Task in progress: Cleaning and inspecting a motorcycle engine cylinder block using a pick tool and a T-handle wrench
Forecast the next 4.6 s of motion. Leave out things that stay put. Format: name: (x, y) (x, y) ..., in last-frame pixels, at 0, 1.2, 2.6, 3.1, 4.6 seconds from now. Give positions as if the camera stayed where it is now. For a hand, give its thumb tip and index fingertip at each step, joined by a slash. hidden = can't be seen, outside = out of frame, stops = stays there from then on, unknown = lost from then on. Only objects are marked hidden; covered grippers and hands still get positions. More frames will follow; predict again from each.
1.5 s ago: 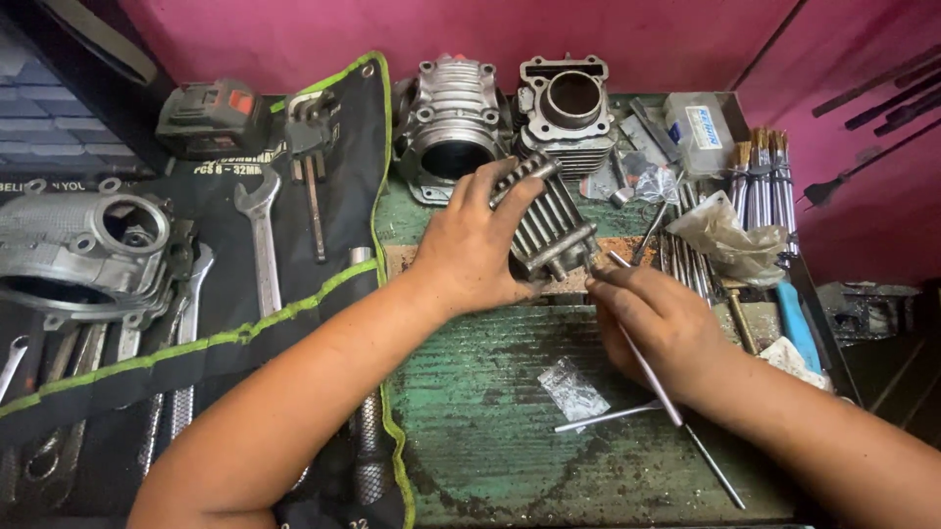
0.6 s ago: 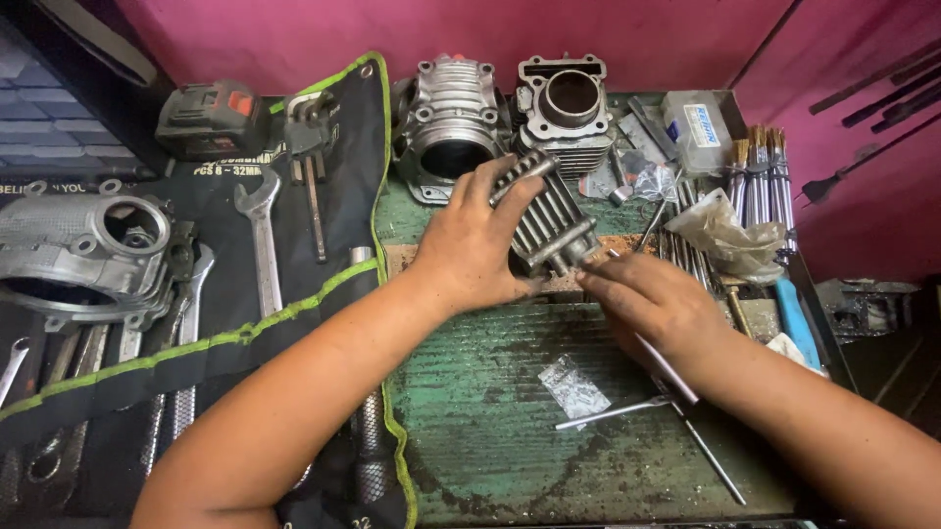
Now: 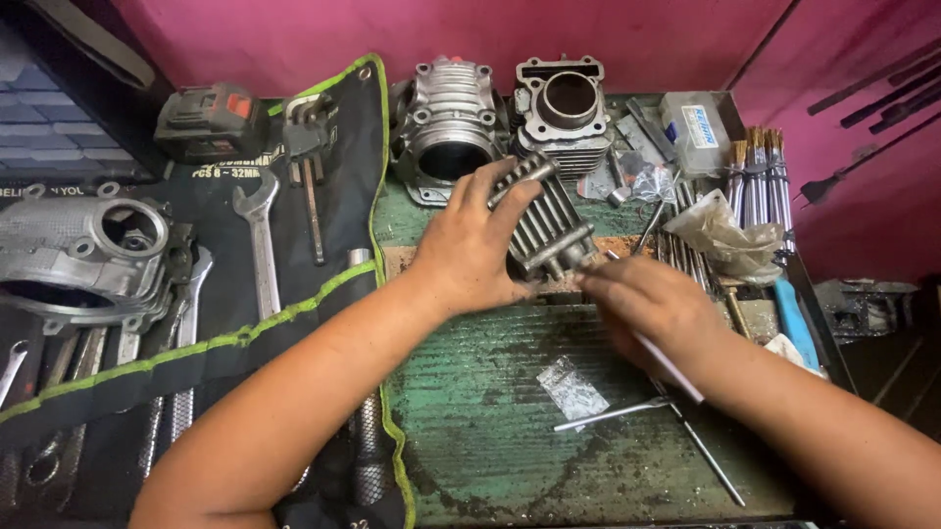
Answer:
dark finned engine cylinder block: (540, 219) (546, 233) (549, 246) stops
long thin silver-handled pick tool: (644, 339) (660, 316) (660, 318) (662, 315) (651, 334)
left hand: (535, 284)/(534, 189) (538, 290)/(553, 209) (534, 290)/(576, 237) (541, 290)/(589, 264) (551, 296)/(541, 183)
right hand: (600, 302)/(579, 293) (603, 283)/(601, 273) (589, 285)/(590, 272) (599, 305)/(597, 291) (581, 314)/(577, 298)

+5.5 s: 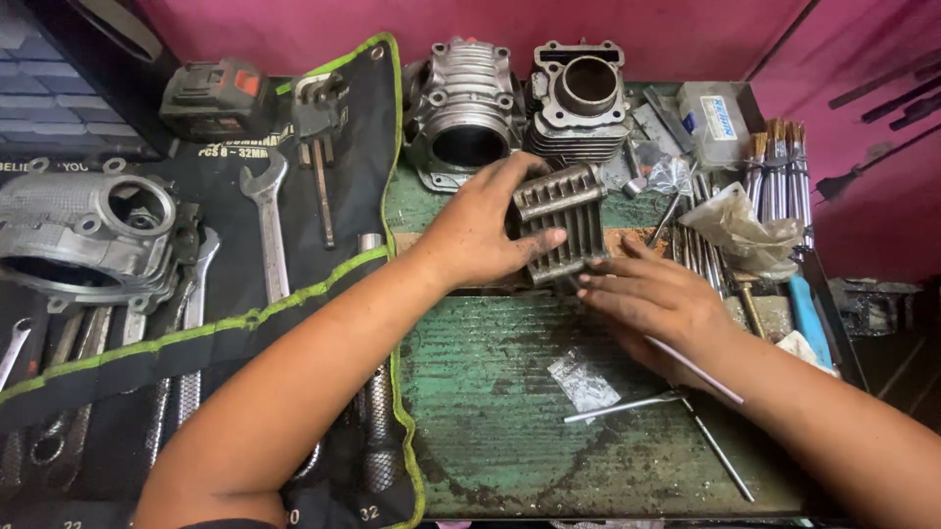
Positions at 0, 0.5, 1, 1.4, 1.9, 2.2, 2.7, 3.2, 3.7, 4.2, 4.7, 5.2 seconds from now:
dark finned engine cylinder block: (559, 226) (559, 225) (557, 224) (557, 224) (559, 224) (560, 229) (563, 230) (559, 206) (572, 214) stops
long thin silver-handled pick tool: (666, 350) (662, 356) (662, 349) (631, 374) (637, 374) (638, 368) (655, 365) (688, 316) (716, 306) (713, 264) (709, 309) (704, 317)
left hand: (562, 238)/(548, 171) (558, 238)/(549, 171) (557, 232)/(543, 167) (561, 234)/(545, 166) (563, 235)/(548, 166) (566, 239)/(550, 170) (572, 242)/(557, 168) (547, 197)/(525, 166) (589, 273)/(585, 181) (580, 295)/(583, 179) (573, 290)/(580, 177) (573, 291)/(584, 181)
right hand: (607, 312)/(588, 302) (596, 326)/(582, 318) (605, 321)/(584, 307) (589, 333)/(563, 323) (585, 329)/(562, 319) (586, 327)/(564, 319) (592, 322)/(575, 315) (627, 279)/(626, 267) (637, 283)/(637, 271) (618, 276)/(617, 263) (630, 289)/(623, 280) (619, 294)/(614, 283)

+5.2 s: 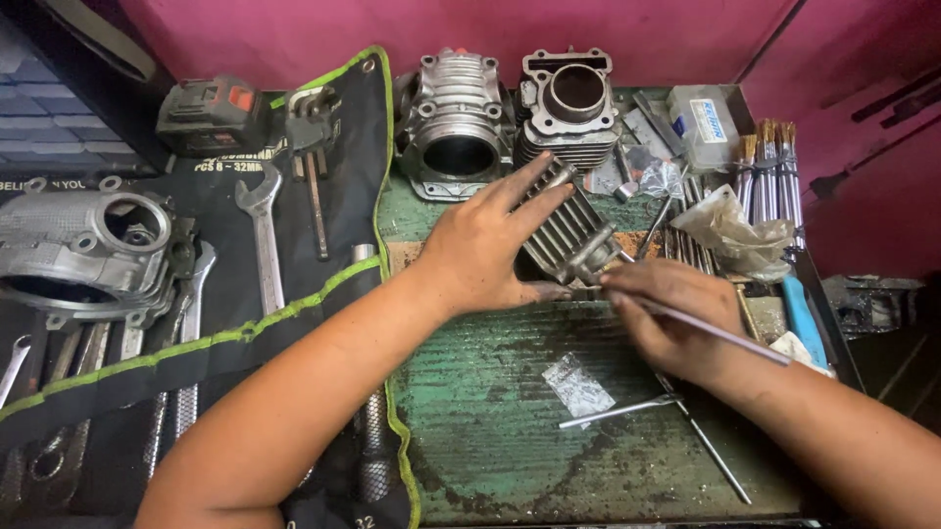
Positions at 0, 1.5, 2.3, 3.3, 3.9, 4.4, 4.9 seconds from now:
long thin silver-handled pick tool: (692, 320) (692, 319) (692, 311) (689, 314) (711, 292) (657, 349) (664, 340)
right hand: (608, 299)/(603, 288) (614, 299)/(607, 289) (619, 287)/(614, 274) (613, 278)/(611, 270) (638, 256)/(637, 243) (591, 316)/(591, 302) (606, 305)/(601, 297)

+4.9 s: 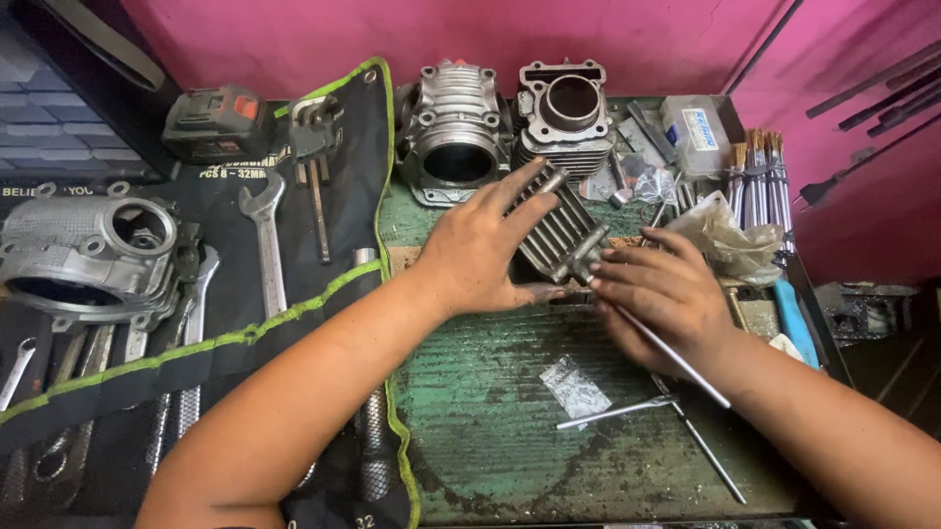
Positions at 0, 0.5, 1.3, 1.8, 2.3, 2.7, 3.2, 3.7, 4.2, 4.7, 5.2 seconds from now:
dark finned engine cylinder block: (554, 225) (554, 226) (557, 227) (557, 227) (557, 226) (561, 239) (560, 244) (546, 237) (548, 239) (553, 243) (556, 243)
long thin silver-handled pick tool: (657, 341) (652, 337) (659, 343) (661, 336) (655, 349) (664, 357) (657, 355) (645, 328) (637, 345) (637, 369) (641, 356)
left hand: (560, 297)/(555, 202) (559, 296)/(555, 200) (559, 297)/(558, 202) (562, 297)/(556, 202) (555, 295)/(558, 201) (556, 304)/(577, 207) (558, 309)/(564, 244) (538, 289)/(556, 248) (539, 298)/(586, 240) (530, 299)/(589, 252) (531, 289)/(593, 256)
right hand: (600, 307)/(596, 299) (594, 303)/(592, 291) (599, 310)/(596, 301) (604, 302)/(603, 292) (594, 316)/(590, 308) (590, 328)/(591, 316) (597, 323)/(594, 310) (590, 300)/(588, 285) (593, 314)/(596, 306) (578, 341)/(590, 335) (589, 330)/(593, 321)

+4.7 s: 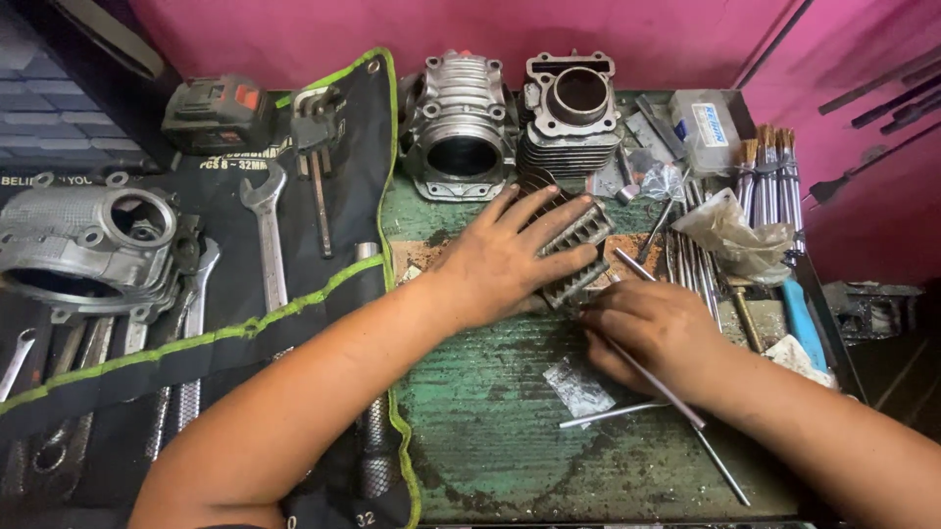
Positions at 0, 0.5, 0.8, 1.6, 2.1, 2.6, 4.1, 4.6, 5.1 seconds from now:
left hand: (536, 297)/(597, 251) (537, 287)/(601, 255) (537, 278)/(592, 256) (538, 271)/(595, 271) (531, 266)/(594, 269) (530, 264)/(594, 268) (532, 264)/(594, 268) (519, 266)/(601, 259) (518, 271)/(603, 259)
right hand: (584, 342)/(596, 335) (595, 330)/(599, 321) (599, 331)/(599, 318) (592, 342)/(603, 334) (597, 348)/(604, 324) (596, 344)/(603, 324) (582, 359)/(580, 335) stops

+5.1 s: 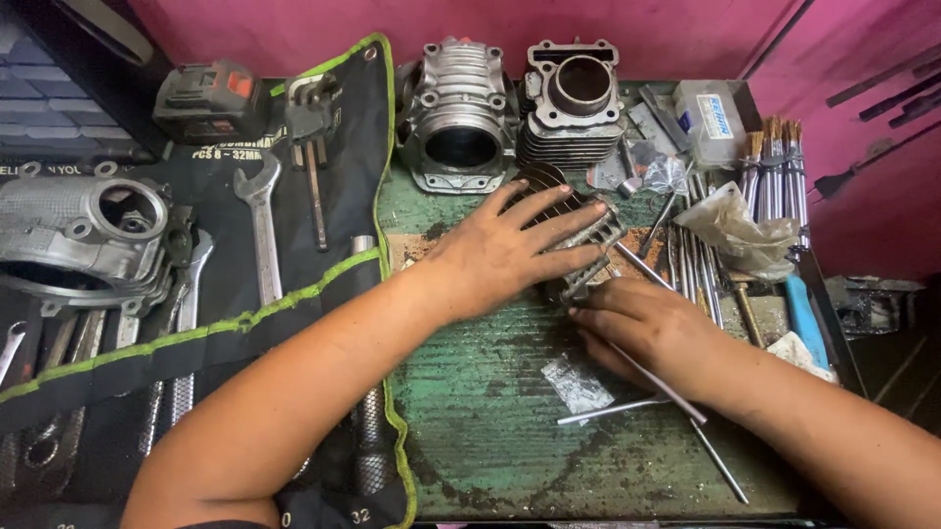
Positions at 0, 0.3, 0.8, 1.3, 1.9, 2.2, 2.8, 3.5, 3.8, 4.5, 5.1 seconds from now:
long thin silver-handled pick tool: (640, 369) (639, 368) (630, 367) (630, 370) (632, 366) (641, 364) (643, 348) (630, 364) stops
left hand: (516, 264)/(603, 252) (512, 257)/(600, 254) (516, 255)/(604, 252) (514, 258)/(604, 254) (517, 263)/(602, 251) (516, 258)/(604, 250) (517, 267)/(601, 252) (516, 269)/(601, 253) (517, 282)/(601, 252) (524, 291)/(607, 252) (527, 291)/(605, 250)

